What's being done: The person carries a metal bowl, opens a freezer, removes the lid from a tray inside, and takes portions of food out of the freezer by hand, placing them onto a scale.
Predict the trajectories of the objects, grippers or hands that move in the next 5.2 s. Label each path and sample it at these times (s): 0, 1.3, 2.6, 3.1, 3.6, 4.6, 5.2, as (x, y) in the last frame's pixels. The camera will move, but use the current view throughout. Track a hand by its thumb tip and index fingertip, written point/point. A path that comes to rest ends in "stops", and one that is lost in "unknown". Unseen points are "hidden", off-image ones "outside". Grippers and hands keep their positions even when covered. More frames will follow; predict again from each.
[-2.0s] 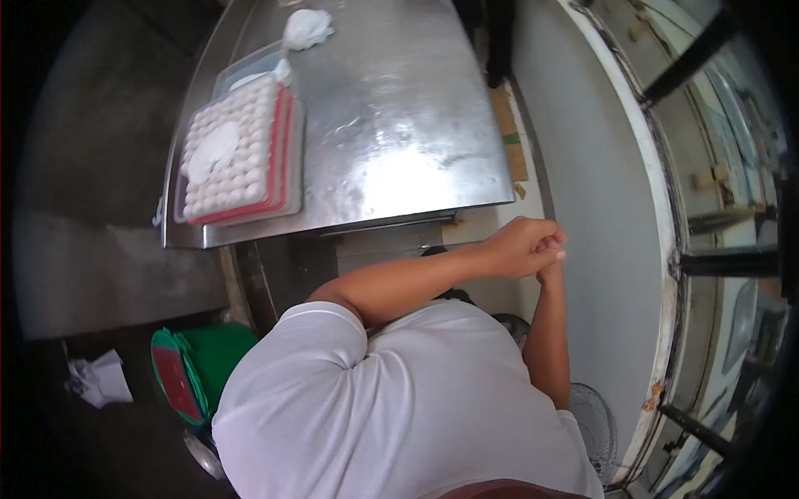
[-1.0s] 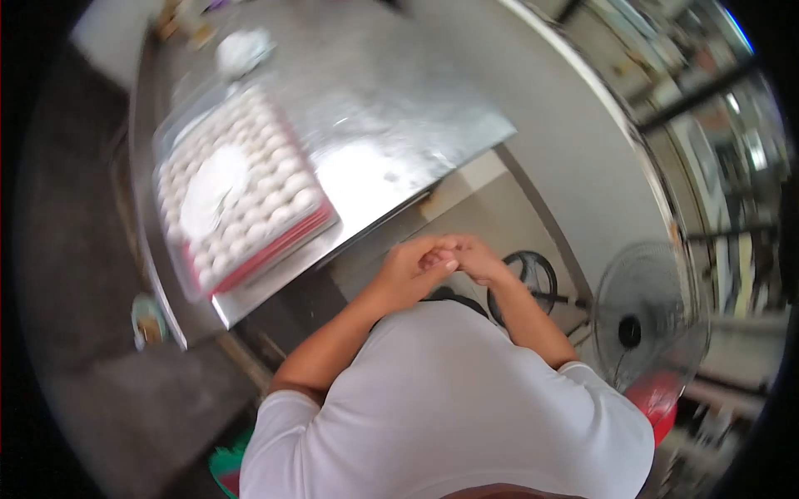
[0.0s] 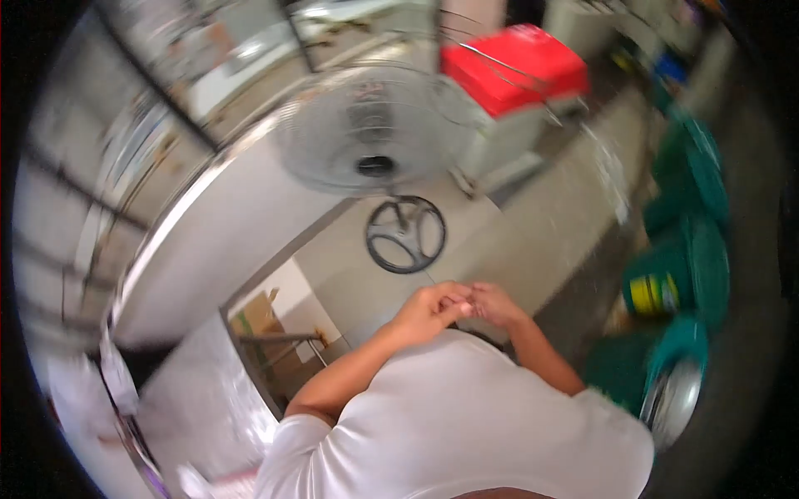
round metal bowl with spatula and ring base: (675, 402) (666, 405) (702, 358) (709, 241) (687, 169) (636, 82) (597, 43)
left hand: (466, 312)/(470, 302) (633, 353)/(636, 352) (685, 264)/(676, 270) (632, 181)/(627, 183) (532, 201)/(528, 200) (607, 76)/(607, 83) (588, 33)/(588, 40)
right hand: (465, 293)/(461, 299) (651, 426)/(647, 420) (691, 369)/(690, 369) (717, 257)/(714, 256) (703, 173)/(698, 174) (660, 82)/(655, 84) (619, 42)/(614, 46)

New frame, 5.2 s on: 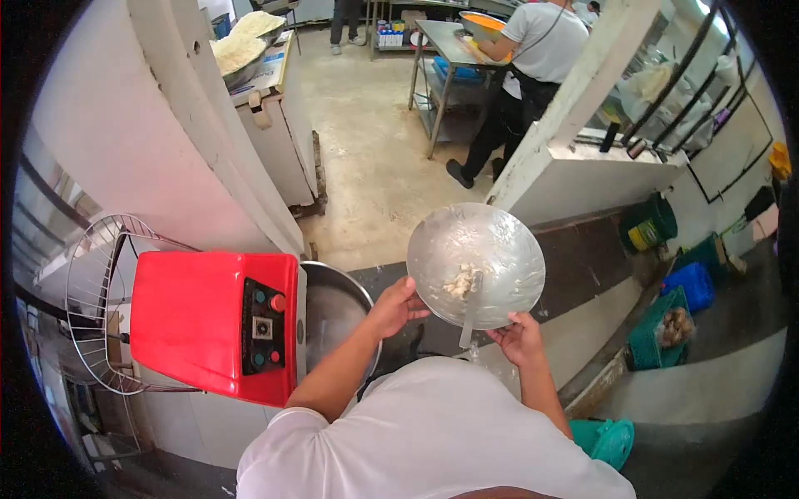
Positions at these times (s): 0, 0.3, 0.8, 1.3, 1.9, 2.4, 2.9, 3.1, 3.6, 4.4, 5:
round metal bowl with spatula and ring base: (476, 266) (448, 198) (403, 121) (364, 79) (359, 43) (342, 26) (324, 17) (314, 12) (281, 17) (233, 28) (196, 43)
left hand: (409, 280)/(423, 278) (409, 226)/(410, 227) (387, 150)/(375, 154) (351, 98)/(344, 106) (350, 53)/(344, 60) (335, 33)/(331, 40) (319, 21)/(316, 28) (312, 17)/(308, 24) (285, 20)/(280, 27) (242, 28)/(237, 35) (209, 39)/(205, 48)
right hand: (513, 313)/(503, 305) (495, 234)/(483, 232) (453, 136)/(440, 142) (409, 85)/(401, 92) (390, 46)/(384, 52) (368, 25)/(363, 31) (347, 14)/(344, 19) (335, 8)/(331, 13) (299, 9)/(295, 16) (247, 20)/(244, 26) (203, 35)/(202, 43)

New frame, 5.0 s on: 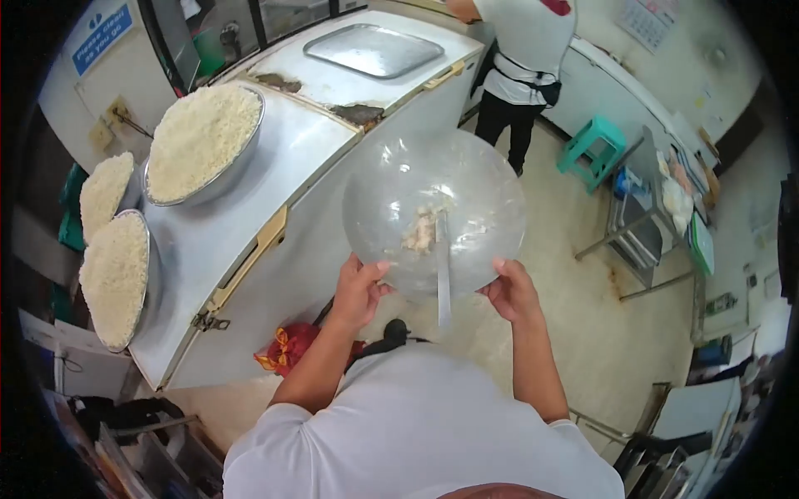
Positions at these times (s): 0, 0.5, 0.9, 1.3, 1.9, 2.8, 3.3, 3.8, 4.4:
round metal bowl with spatula and ring base: (434, 211) (385, 135) (364, 121) (346, 109) (334, 100) (346, 70) (389, 18) outside (463, 4)
flat rectangular metal tray: (373, 50) (373, 50) (373, 50) (373, 50) (369, 48) (399, 4) outside (531, 6) (553, 26)
left hand: (383, 263)/(385, 242) (363, 172)/(358, 167) (358, 152)/(348, 155) (330, 140)/(328, 142) (309, 126)/(307, 129) (329, 81)/(326, 89) (378, 16)/(377, 24) outside outside
right hand: (502, 259)/(480, 251) (457, 138)/(435, 149) (436, 108)/(417, 122) (418, 73)/(414, 79) (404, 64)/(405, 67) (448, 7)/(447, 4) outside (564, 25)/(564, 21) (589, 48)/(585, 45)

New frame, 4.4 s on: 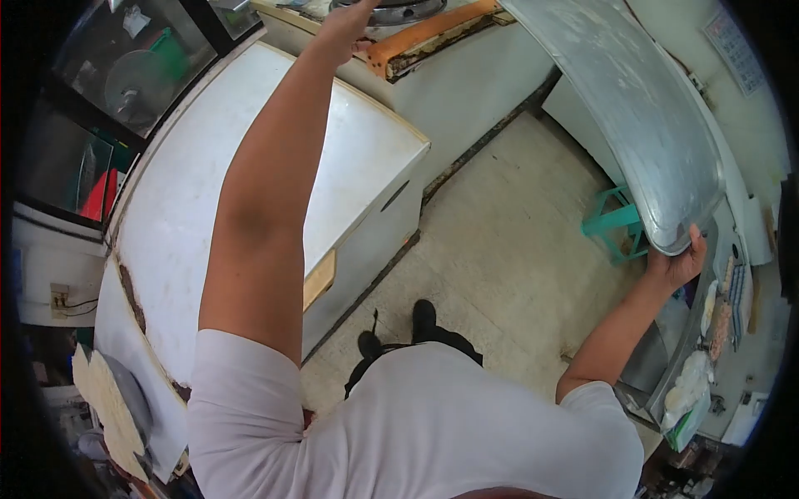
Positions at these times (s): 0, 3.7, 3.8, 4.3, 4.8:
round metal bowl with spatula and ring base: (393, 7) outside stops
white chest freezer lid: (293, 200) hidden hidden hidden (231, 39)

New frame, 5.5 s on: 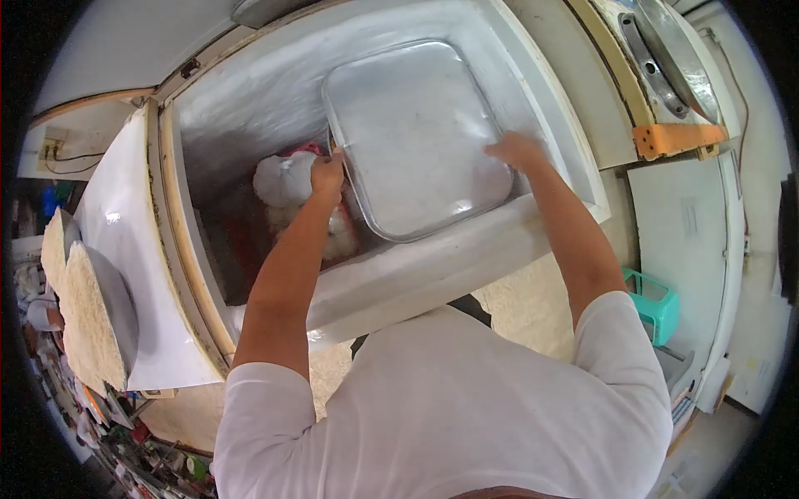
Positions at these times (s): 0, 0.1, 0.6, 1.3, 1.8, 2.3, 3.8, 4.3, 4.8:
deep metal tray with square lid: (418, 140) (417, 140) (407, 144) (401, 142) (402, 143) (399, 149) (390, 150) (390, 152) (417, 156)
left hand: (346, 147)/(338, 163) (350, 147)/(337, 161) (338, 134)/(321, 143) (331, 129)/(316, 141) (332, 125)/(329, 133) (326, 128)/(318, 136) (323, 179)/(322, 183) (331, 189)/(332, 202) (341, 182)/(341, 195)
right hand: (485, 150)/(505, 154) (479, 148)/(498, 150) (464, 131)/(485, 134) (457, 111)/(464, 115) (460, 102)/(468, 110) (458, 108)/(469, 122) (467, 159)/(472, 164) (466, 156)/(474, 166) (485, 153)/(490, 137)

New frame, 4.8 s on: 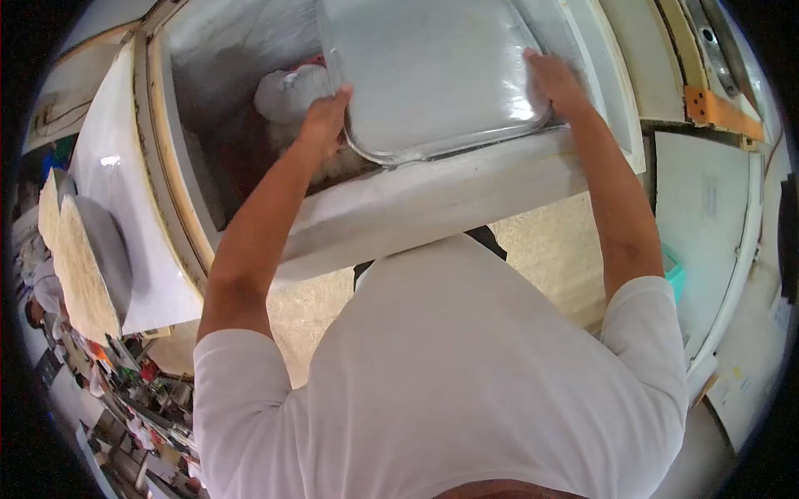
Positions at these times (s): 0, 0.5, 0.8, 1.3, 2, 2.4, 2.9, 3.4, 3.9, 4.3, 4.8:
deep metal tray with square lid: (437, 69) (427, 57) (426, 58) (422, 55) (424, 52) (412, 63) (407, 60) (416, 54) (422, 61) (551, 116) (737, 284)
left hand: (347, 90)/(347, 105) (339, 78)/(339, 86) (332, 45)/(332, 51) (329, 48)/(326, 52) (334, 40)/(333, 48) (317, 49)/(316, 56) (312, 47)/(311, 52) (319, 31)/(314, 42) (287, 36)/(286, 45) outside unknown
right hand: (517, 72)/(524, 58) (518, 50)/(516, 59) (510, 46)/(508, 55) (491, 21)/(490, 39) (503, 1)/(488, 17) (486, 18)/(476, 26) (487, 29)/(481, 31) (489, 26)/(483, 19) (525, 23)/(515, 19) (696, 135)/(679, 98) (734, 332)/(737, 309)

